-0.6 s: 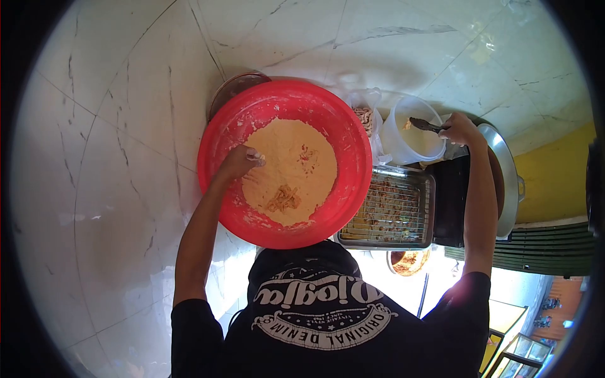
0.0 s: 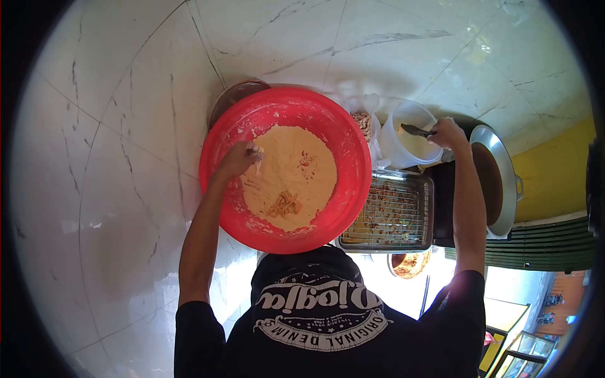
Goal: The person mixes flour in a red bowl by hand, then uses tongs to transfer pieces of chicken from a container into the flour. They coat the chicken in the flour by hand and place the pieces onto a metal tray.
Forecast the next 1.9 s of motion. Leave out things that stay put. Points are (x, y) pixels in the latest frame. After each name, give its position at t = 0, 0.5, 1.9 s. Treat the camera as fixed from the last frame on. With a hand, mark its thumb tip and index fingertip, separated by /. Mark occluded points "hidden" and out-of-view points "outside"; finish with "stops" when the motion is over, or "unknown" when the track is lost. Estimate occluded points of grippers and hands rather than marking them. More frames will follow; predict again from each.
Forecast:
dark tongs: (419, 131) (422, 136) (385, 142)
small battered chicken piece: hidden (402, 132) (349, 131)
left hand: (260, 156)/(255, 157) (256, 163)/(249, 162) (250, 166)/(250, 167)
right hand: (431, 141)/(436, 134) (436, 146)/(438, 138) (405, 158)/(408, 151)

